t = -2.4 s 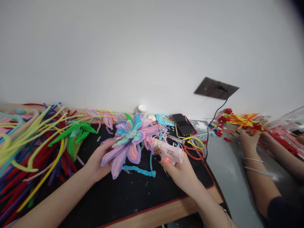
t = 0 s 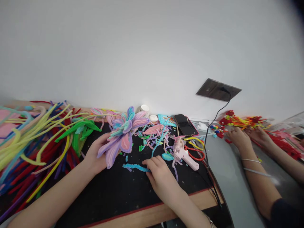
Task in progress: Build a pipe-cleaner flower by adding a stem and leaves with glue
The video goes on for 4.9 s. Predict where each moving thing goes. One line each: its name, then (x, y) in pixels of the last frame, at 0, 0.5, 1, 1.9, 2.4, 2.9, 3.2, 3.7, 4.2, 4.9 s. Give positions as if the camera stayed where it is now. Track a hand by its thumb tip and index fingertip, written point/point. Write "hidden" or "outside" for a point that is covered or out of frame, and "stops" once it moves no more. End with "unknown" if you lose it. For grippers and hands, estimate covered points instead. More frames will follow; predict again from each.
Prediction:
pastel pipe-cleaner flower: hidden (125, 133) (126, 134) (127, 134) (127, 135) (126, 133) (126, 134) (136, 137) (150, 126) (151, 126)
twisted blue pipe-cleaner stem: (137, 167) (155, 145) (156, 148) (153, 147) (151, 145) (148, 153) (144, 159) (139, 173) (137, 157) (141, 160)
right hand: (151, 171)/(141, 166) (166, 155)/(160, 148) (160, 152)/(153, 151) (153, 151)/(149, 141) (152, 150)/(146, 146) (148, 149)/(145, 145) (157, 137)/(153, 138) (147, 145)/(148, 139) (155, 138)/(157, 137) (154, 137)/(157, 135)

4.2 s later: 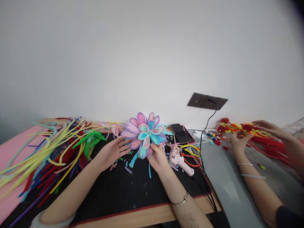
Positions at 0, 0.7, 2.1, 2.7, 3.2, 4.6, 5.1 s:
pastel pipe-cleaner flower: (145, 134) (147, 133) (146, 135) (144, 137) (144, 137) (137, 142) (137, 142)
twisted blue pipe-cleaner stem: (134, 159) (139, 162) (134, 161) (131, 162) (131, 163) (137, 171) (138, 171)
left hand: (124, 137)/(130, 136) (144, 158)/(144, 160) (141, 155)/(141, 158) (140, 153)/(139, 155) (140, 154)/(139, 155) (119, 139)/(127, 140) (119, 139)/(126, 141)
right hand: (149, 143)/(151, 142) (149, 143)/(152, 141) (149, 143)/(151, 141) (150, 142)/(150, 139) (150, 142)/(150, 140) (151, 141)/(144, 141) (151, 141)/(144, 141)

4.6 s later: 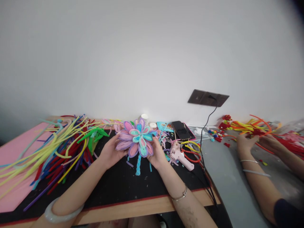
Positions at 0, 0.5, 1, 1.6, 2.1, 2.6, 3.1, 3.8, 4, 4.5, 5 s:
pastel pipe-cleaner flower: (138, 137) (138, 137) (138, 137) (138, 138) (138, 138) (137, 138) (135, 138) (125, 130) (128, 132) (131, 136) (134, 139)
twisted blue pipe-cleaner stem: (139, 164) (139, 164) (139, 164) (139, 164) (142, 165) (142, 164) (142, 165) (139, 150) (140, 154) (140, 161) (139, 168)
left hand: (121, 134)/(129, 135) (121, 134)/(127, 136) (120, 135)/(128, 135) (120, 135)/(127, 135) (120, 136)/(127, 135) (121, 135)/(128, 135) (124, 137)/(128, 137) (111, 132)/(117, 129) (114, 133)/(118, 131) (118, 135)/(122, 134) (122, 136)/(125, 137)
right hand: (152, 136)/(145, 136) (152, 136)/(145, 136) (152, 136)/(145, 136) (152, 136)/(145, 136) (151, 137)/(146, 137) (151, 137)/(146, 137) (153, 135)/(145, 136) (155, 136)/(154, 134) (149, 141)/(151, 138) (153, 135)/(152, 144) (152, 136)/(147, 138)

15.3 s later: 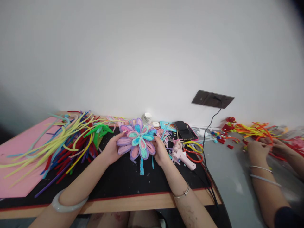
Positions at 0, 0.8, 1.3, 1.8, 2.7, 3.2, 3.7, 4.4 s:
pink hot glue gun: (181, 154) (181, 154) (181, 154) (181, 154) (180, 155) (198, 150) (220, 162) (220, 156)
right hand: (154, 135)/(149, 138) (154, 135)/(150, 138) (154, 135)/(150, 139) (159, 133)/(159, 134) (189, 161)/(187, 154) (199, 164)/(201, 153) (220, 171)/(223, 165) (203, 156)/(199, 150)

